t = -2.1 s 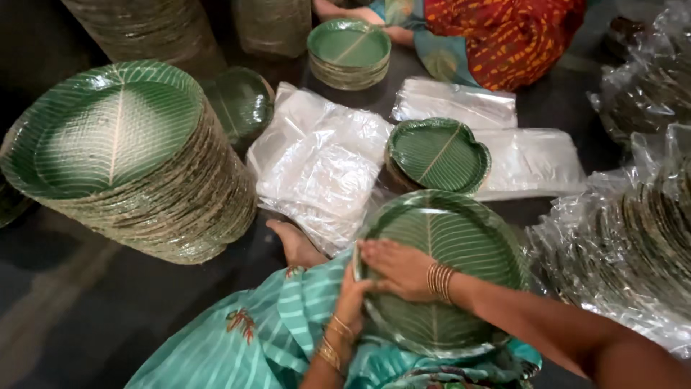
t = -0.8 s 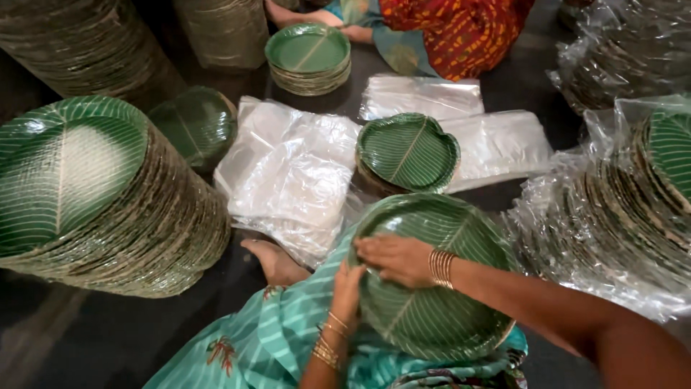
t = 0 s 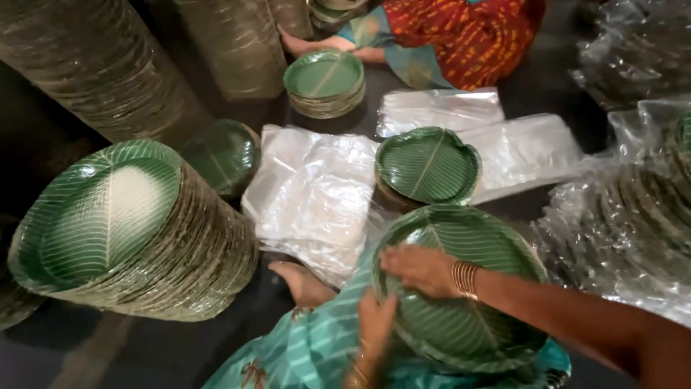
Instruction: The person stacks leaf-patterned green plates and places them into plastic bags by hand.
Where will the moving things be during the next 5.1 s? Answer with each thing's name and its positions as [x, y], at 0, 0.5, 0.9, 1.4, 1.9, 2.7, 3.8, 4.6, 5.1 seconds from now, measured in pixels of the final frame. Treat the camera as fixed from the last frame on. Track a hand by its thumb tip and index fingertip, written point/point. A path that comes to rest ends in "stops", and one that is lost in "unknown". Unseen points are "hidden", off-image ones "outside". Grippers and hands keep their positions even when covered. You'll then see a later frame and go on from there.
stack of green leaf-patterned plates: [460, 289] [440, 285] [449, 281] [449, 276] [443, 275] [436, 282] [415, 292] [332, 287] [340, 279]
small bunch of green leaf-patterned plates: [99, 214] [99, 214] [99, 214] [99, 214] [99, 214] [99, 214] [99, 214] [99, 214] [73, 183]
left hand: [388, 296]/[385, 286] [364, 287]/[363, 277] [378, 292]/[376, 279] [381, 295]/[370, 274] [375, 297]/[366, 280] [362, 287]/[355, 269] [353, 309]/[338, 290] [249, 328]/[247, 311] [265, 314]/[262, 295]
right hand: [401, 276]/[384, 254] [378, 282]/[358, 264] [388, 260]/[377, 238] [388, 257]/[375, 233] [389, 245]/[378, 226] [379, 268]/[362, 250] [343, 279]/[328, 260] [153, 206]/[132, 197] [138, 200]/[137, 209]

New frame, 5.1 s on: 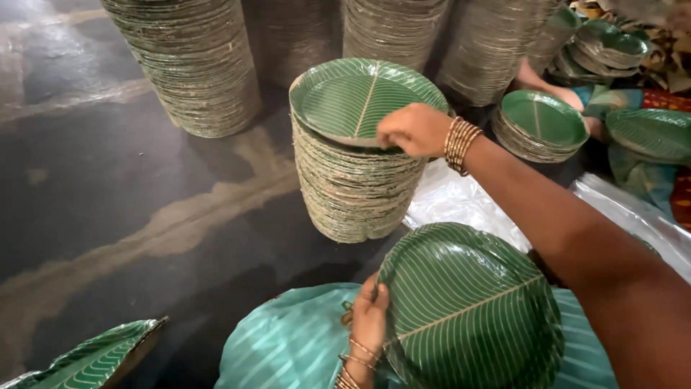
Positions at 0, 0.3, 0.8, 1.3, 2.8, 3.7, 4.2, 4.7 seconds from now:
stack of green leaf-patterned plates: [470, 308] [471, 313] [472, 312] [473, 312] [454, 318] outside [570, 361] [580, 362]
small bunch of green leaf-patterned plates: [369, 100] [369, 102] [369, 94] [363, 95] [515, 259] outside hidden hidden
left hand: [385, 286]/[389, 270] [388, 289]/[391, 273] [390, 291]/[393, 277] [391, 290]/[393, 277] [379, 274]/[386, 269] [459, 332]/[477, 340] [468, 363]/[463, 347] [476, 347]/[480, 331]
right hand: [391, 138]/[384, 144] [393, 148]/[375, 145] [394, 140]/[368, 134] [383, 143]/[366, 132] [553, 335]/[554, 326] outside [508, 363]/[500, 336] [525, 361]/[527, 320]

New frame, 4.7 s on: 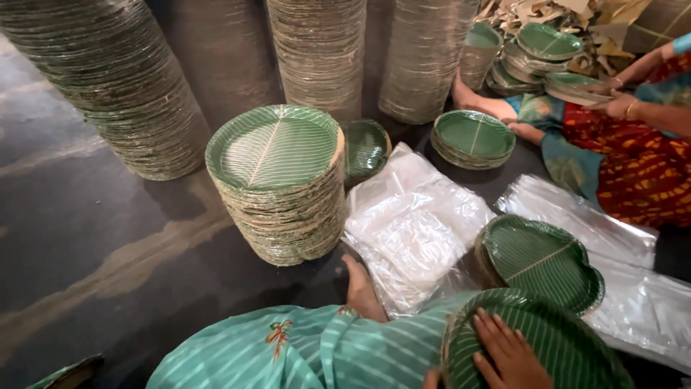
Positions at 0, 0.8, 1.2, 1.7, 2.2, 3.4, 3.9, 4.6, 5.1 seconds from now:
stack of green leaf-patterned plates: [529, 351] [519, 359] [522, 362] [516, 366] [517, 366] [538, 369] [530, 359] [521, 345] [542, 384]
clear plastic bag: hidden hidden hidden hidden hidden [402, 227] [402, 227] [447, 235] [468, 330]
left hand: [436, 348]/[442, 332] [438, 361]/[448, 337] [443, 365]/[447, 342] [441, 366]/[444, 344] [423, 363]/[427, 335] [428, 314]/[425, 319] [436, 306]/[444, 301] [464, 242]/[471, 239] outside
right hand: [477, 357]/[476, 315] [465, 373]/[454, 344] [465, 379]/[453, 349] outside/[443, 361] [470, 359]/[464, 331] outside/[434, 377] unknown

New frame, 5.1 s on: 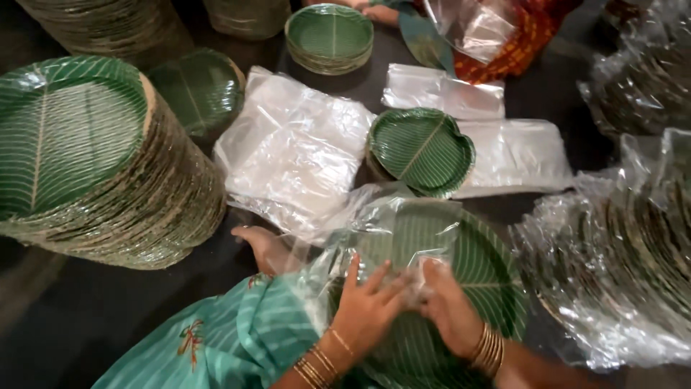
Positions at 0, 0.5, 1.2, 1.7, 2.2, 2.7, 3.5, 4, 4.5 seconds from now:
stack of green leaf-patterned plates: [432, 290] [432, 290] [432, 290] [432, 290] [432, 290] [402, 284] [397, 332] stops
clear plastic bag: [373, 249] [370, 273] [370, 258] [373, 261] [366, 261] [281, 162] [273, 159] [273, 201] [320, 280]
left hand: [397, 305]/[402, 296] [365, 337]/[372, 325] [365, 345]/[342, 309] [348, 371]/[357, 358] [406, 284]/[385, 224] [189, 80]/[193, 66] [134, 69]/[149, 29] [161, 102]/[212, 85] outside
right hand: [430, 271]/[419, 262] [434, 235]/[421, 234] [434, 230]/[426, 234] [434, 230]/[429, 228] [409, 222]/[412, 216] [422, 369]/[407, 367] [406, 210]/[501, 165] [384, 159]/[385, 154] [394, 201]/[388, 203]

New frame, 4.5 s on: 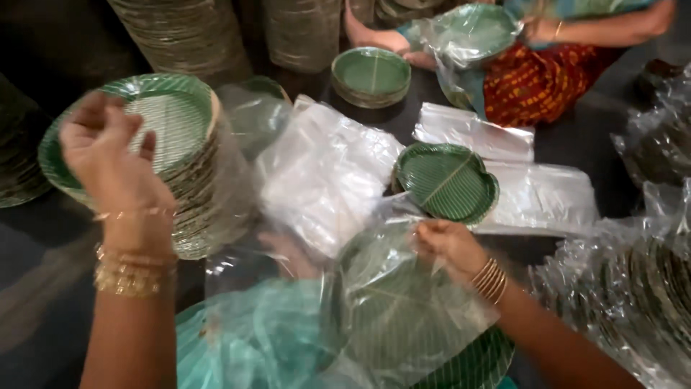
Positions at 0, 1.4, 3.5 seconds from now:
clear plastic bag: [345, 292] [376, 278] [402, 275]
left hand: [118, 107]/[110, 100] [381, 275]/[384, 256] [383, 306]/[392, 292]
right hand: [423, 227]/[416, 228] [441, 225]/[435, 227] [429, 305]/[416, 305]

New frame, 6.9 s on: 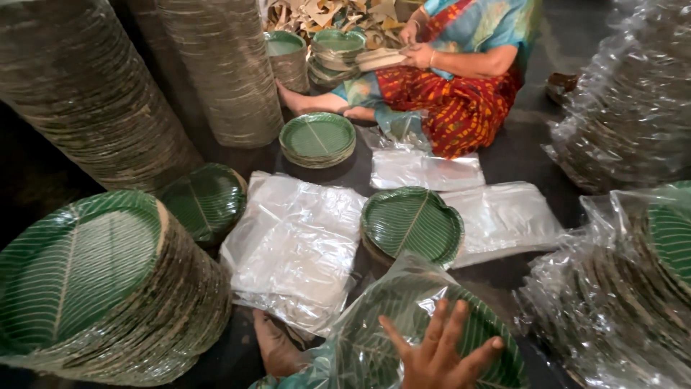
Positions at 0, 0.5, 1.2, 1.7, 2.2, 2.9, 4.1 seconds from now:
clear plastic bag: [389, 319] [389, 316] [389, 314] [381, 315] [384, 317] [418, 310] [399, 315]
left hand: [491, 354]/[496, 333] [450, 350]/[466, 309] [387, 314]/[389, 284] [447, 348]/[402, 310] [441, 339]/[431, 302] [341, 285]/[342, 272] [359, 302]/[372, 341]

